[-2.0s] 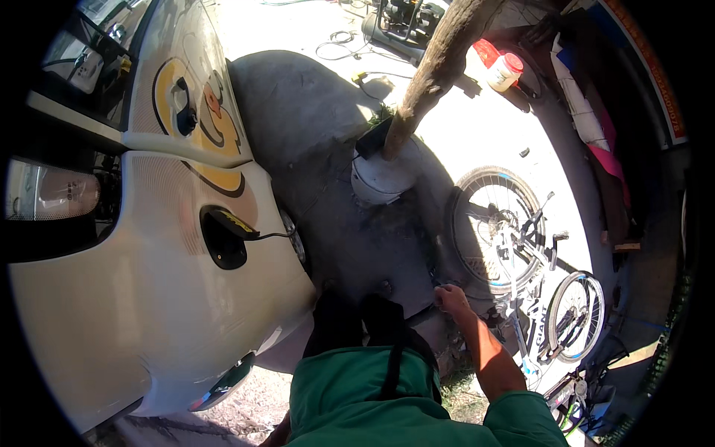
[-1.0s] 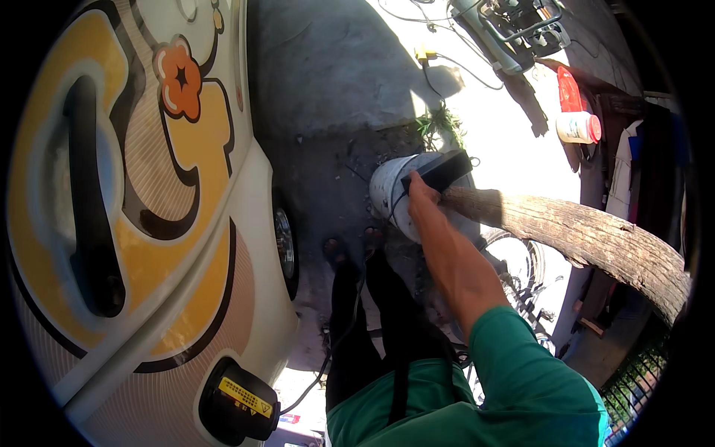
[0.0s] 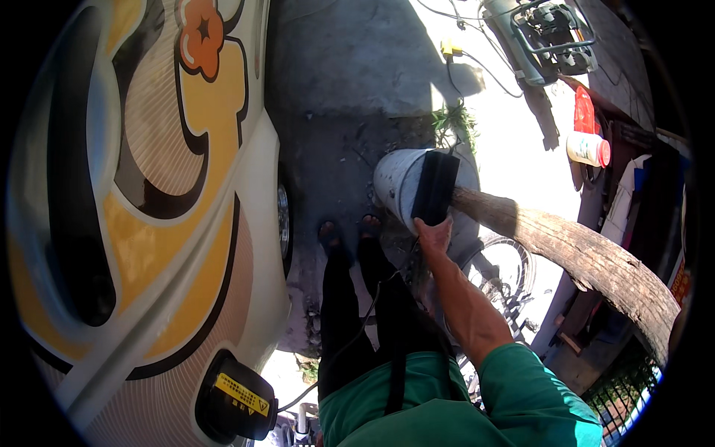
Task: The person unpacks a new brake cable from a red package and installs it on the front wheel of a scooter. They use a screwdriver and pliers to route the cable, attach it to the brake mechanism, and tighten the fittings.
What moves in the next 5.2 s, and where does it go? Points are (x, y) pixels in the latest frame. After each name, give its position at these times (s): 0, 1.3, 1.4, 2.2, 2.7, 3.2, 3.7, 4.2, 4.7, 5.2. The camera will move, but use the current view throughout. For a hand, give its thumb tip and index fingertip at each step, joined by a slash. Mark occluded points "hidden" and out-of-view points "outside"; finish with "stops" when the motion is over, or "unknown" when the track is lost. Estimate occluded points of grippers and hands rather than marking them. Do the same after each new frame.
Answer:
left hand: (320, 396)/(323, 397) (355, 410)/(357, 408) (356, 410)/(358, 407) (382, 395)/(378, 391) (369, 391)/(367, 385) (335, 393)/(337, 385) (307, 390)/(306, 385) (292, 407)/(293, 403) (265, 425)/(265, 424) (272, 418)/(275, 415)
right hand: (418, 219)/(449, 213) (428, 266)/(434, 264) (427, 264)/(433, 262) (314, 303)/(319, 296) (246, 348)/(245, 344) (201, 366)/(203, 364) (178, 330)/(177, 325) (185, 372)/(186, 369) (192, 411)/(192, 407) (225, 425)/(224, 420)

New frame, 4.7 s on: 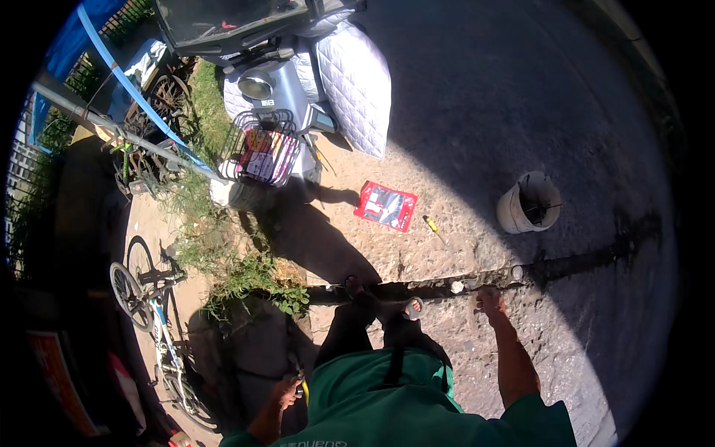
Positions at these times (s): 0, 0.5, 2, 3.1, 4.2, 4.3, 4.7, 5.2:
red plastic package: (385, 206) (385, 206) (394, 177) (400, 172) (386, 171) (388, 171) (385, 169) (380, 171)
yellow-handled screwdriver: (433, 228) (433, 228) (433, 228) (433, 228) (433, 228) (433, 228) (435, 230) (412, 172)
yellow-handled pliers: (303, 386) (309, 309) hidden hidden (349, 195) stops
left hand: (299, 380)/(298, 388) (312, 311)/(309, 317) (397, 167)/(395, 164) (387, 149)/(392, 148) (372, 153)/(376, 151) stops
right hand: (478, 292)/(477, 293) (410, 274)/(415, 273) (401, 162)/(402, 164) (417, 155)/(417, 155) (431, 227)/(432, 228) (432, 227)/(433, 227) (433, 231)/(435, 227) (425, 176)/(427, 178)

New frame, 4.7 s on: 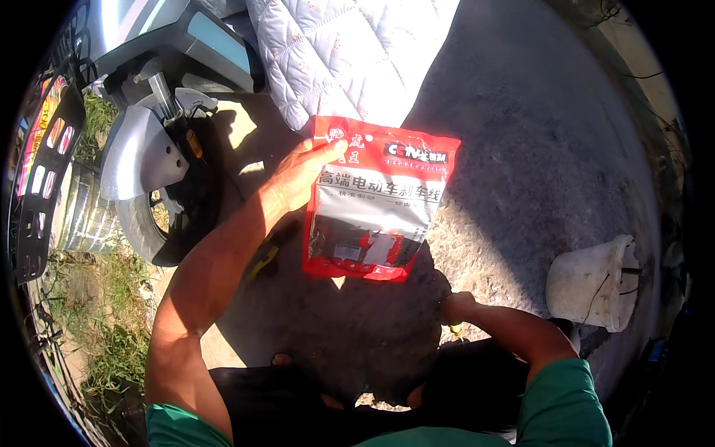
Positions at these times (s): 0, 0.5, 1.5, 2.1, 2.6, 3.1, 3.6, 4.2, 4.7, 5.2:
red plastic package: (374, 199) (357, 199) (345, 213) (391, 191) (373, 180) (363, 201) (366, 209) (328, 206) (367, 249) (402, 209)
yellow-handled screwdriver: (456, 329) (461, 226) (453, 200) (454, 194) (446, 200) (434, 203) (435, 196) (450, 252) (398, 311) (398, 311)
left hand: (343, 142)/(355, 144) (345, 140)/(353, 144) (380, 150)/(370, 150) (354, 117)/(368, 125) (350, 116)/(358, 123) (378, 137)/(374, 138) (370, 134)/(362, 145) (334, 135)/(340, 143) (401, 190)/(396, 185) (415, 204)/(401, 202)
right hand: (445, 324)/(447, 312) (495, 236)/(486, 235) (440, 218)/(439, 220) (436, 216)/(433, 213) (438, 221)/(436, 218) (432, 224)/(429, 220) (431, 203)/(433, 214) (456, 259)/(460, 263) (409, 225)/(401, 221) (435, 192)/(427, 198)

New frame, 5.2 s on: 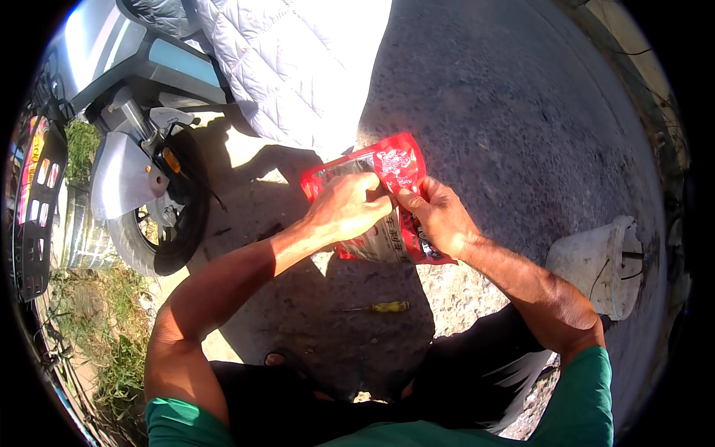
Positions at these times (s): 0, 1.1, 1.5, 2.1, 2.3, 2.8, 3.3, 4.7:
red plastic package: (378, 207) (378, 199) (378, 211) (367, 253) (361, 248) (393, 189) (383, 334) (383, 334)
new black brake cable: hidden (364, 253) (379, 276) (401, 306) (397, 301) (421, 182) (324, 186) (402, 284)
left hand: (386, 202)/(374, 200) (266, 189)/(264, 196) (300, 194)/(289, 197) (385, 194)/(389, 179) (381, 193)/(391, 175) (339, 160)/(351, 143) (270, 119)/(282, 119) (340, 174)/(333, 177)
right hand: (405, 189)/(399, 195) (456, 155)/(444, 163) (454, 162)/(441, 177) (429, 186)/(421, 214) (432, 186)/(432, 215) (479, 160)/(472, 169) (487, 189)/(497, 172) (428, 196)/(412, 186)

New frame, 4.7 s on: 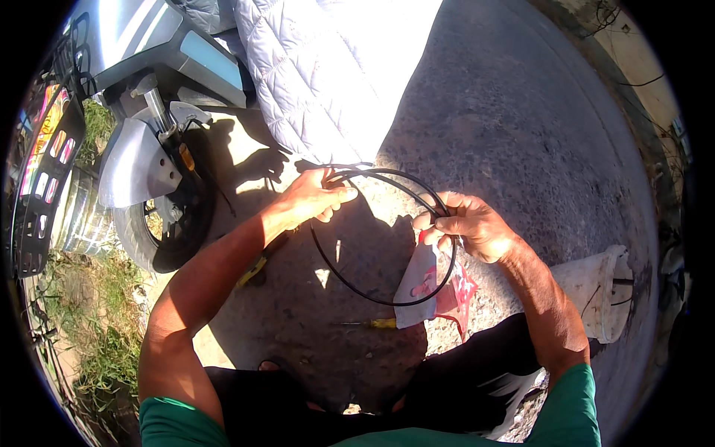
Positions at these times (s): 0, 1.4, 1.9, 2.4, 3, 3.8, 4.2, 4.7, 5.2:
new black brake cable: (408, 299) (395, 337) (366, 338) (347, 341) (353, 331) (350, 318) (341, 322) stops
old black brake cable: (225, 197) (225, 197) (225, 197) (225, 197) (225, 197) (218, 164) stops
left hand: (355, 190)/(347, 193) (333, 266)/(333, 266) (344, 313)/(348, 313) (280, 259)/(293, 246) (276, 233)/(278, 238) (261, 198)/(267, 204) (262, 201)/(268, 208) stops
right hand: (439, 218)/(425, 208) (482, 238)/(487, 241) (310, 219)/(301, 222) (286, 255)/(289, 269) (285, 247)/(281, 259) (287, 228)/(283, 232) (279, 222)/(272, 226) stops

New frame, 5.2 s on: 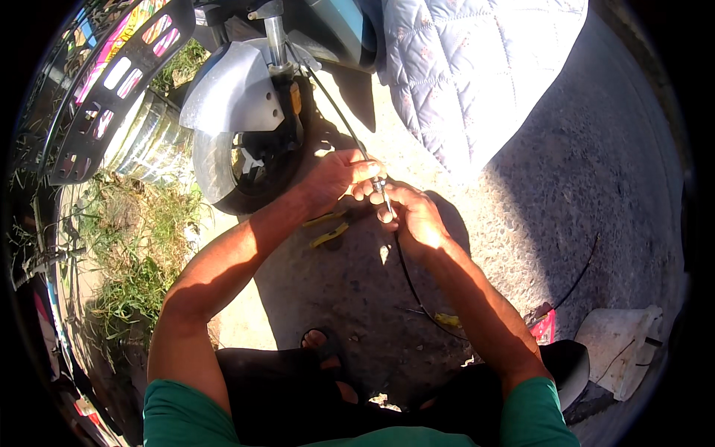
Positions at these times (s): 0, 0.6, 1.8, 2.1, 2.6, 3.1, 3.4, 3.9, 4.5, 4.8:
left hand: (375, 166)/(379, 174) (377, 173)/(382, 180) (376, 173)/(380, 180) (378, 172)/(381, 180) (368, 171)/(372, 178) (366, 171)/(366, 175) (366, 167)/(368, 180) (338, 257)/(334, 242) (328, 252)/(327, 236) (331, 231)/(328, 212)
right hand: (390, 187)/(378, 192) (386, 186)/(376, 191) (373, 193)/(367, 202) (387, 186)/(372, 194) (373, 187)/(361, 197) (366, 185)/(357, 194) (372, 185)/(362, 195) (371, 190)/(361, 196) stops

